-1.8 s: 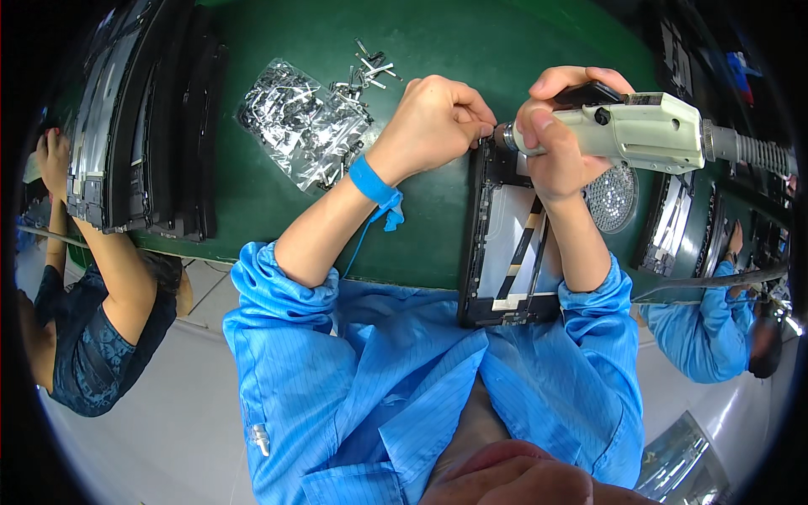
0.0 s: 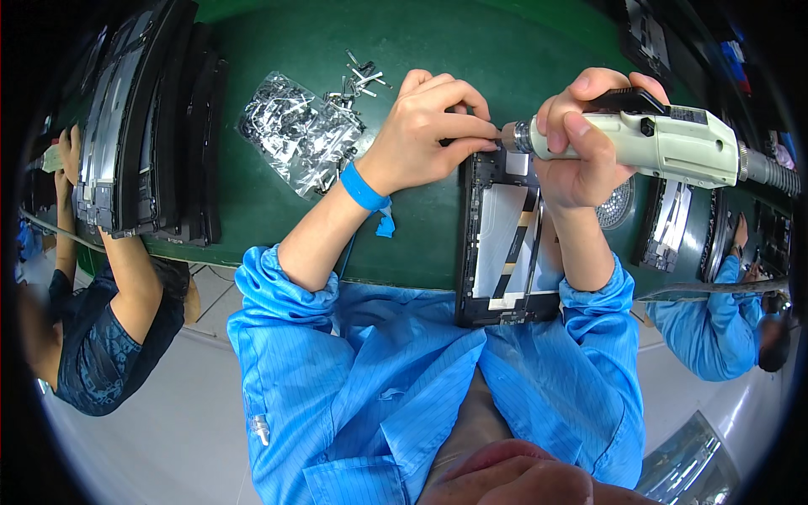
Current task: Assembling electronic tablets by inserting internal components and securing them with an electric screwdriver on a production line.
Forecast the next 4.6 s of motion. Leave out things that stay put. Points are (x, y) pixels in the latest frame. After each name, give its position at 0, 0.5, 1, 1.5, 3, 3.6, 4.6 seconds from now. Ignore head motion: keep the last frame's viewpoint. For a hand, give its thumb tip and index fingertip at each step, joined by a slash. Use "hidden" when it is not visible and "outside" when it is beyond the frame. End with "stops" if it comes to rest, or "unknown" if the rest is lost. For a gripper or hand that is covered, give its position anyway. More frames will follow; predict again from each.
white electric screwdriver: hidden (640, 143) (638, 144) (644, 150) (600, 122) (597, 123) (609, 113)
left hand: (485, 147)/(485, 138) (487, 145)/(481, 140) (485, 145)/(484, 138) (492, 147)/(490, 143) (475, 129)/(477, 123) (475, 128)/(474, 126) (461, 123)/(457, 108)

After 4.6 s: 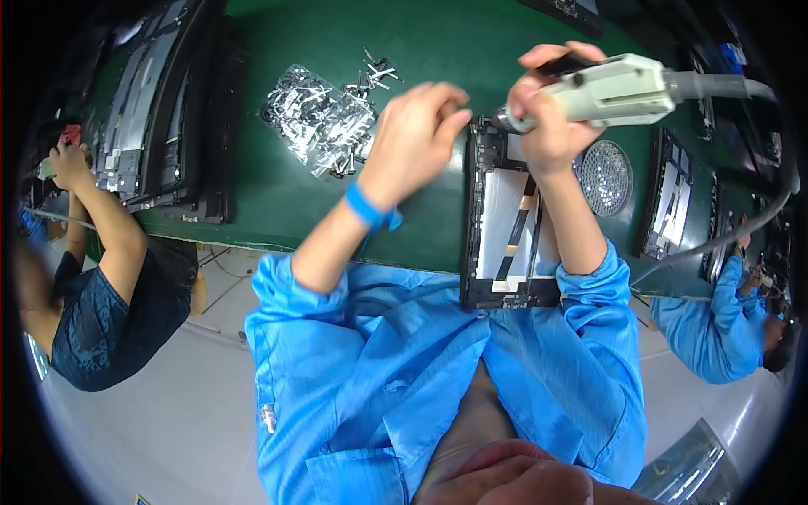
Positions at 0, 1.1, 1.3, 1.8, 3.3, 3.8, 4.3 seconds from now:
white electric screwdriver: (596, 96) (736, 153) (746, 169) (760, 193) (675, 205) (668, 199) (666, 202)
open black tablet chassis: (511, 215) (116, 111) (142, 95) (130, 88) stops
open black tablet chassis: (568, 8) (568, 8) (568, 8) outside (529, 175) stops
left hand: (465, 112)/(461, 99) (69, 191)/(77, 155) (88, 170)/(92, 156) outside (437, 225)/(425, 174) (446, 225)/(428, 172) (448, 226)/(429, 174)
right hand: (533, 86)/(567, 43) (730, 126)/(762, 124) (736, 137)/(767, 135) (753, 160)/(781, 159) (633, 185)/(671, 165) (624, 180)/(660, 161) (619, 185)/(657, 162)

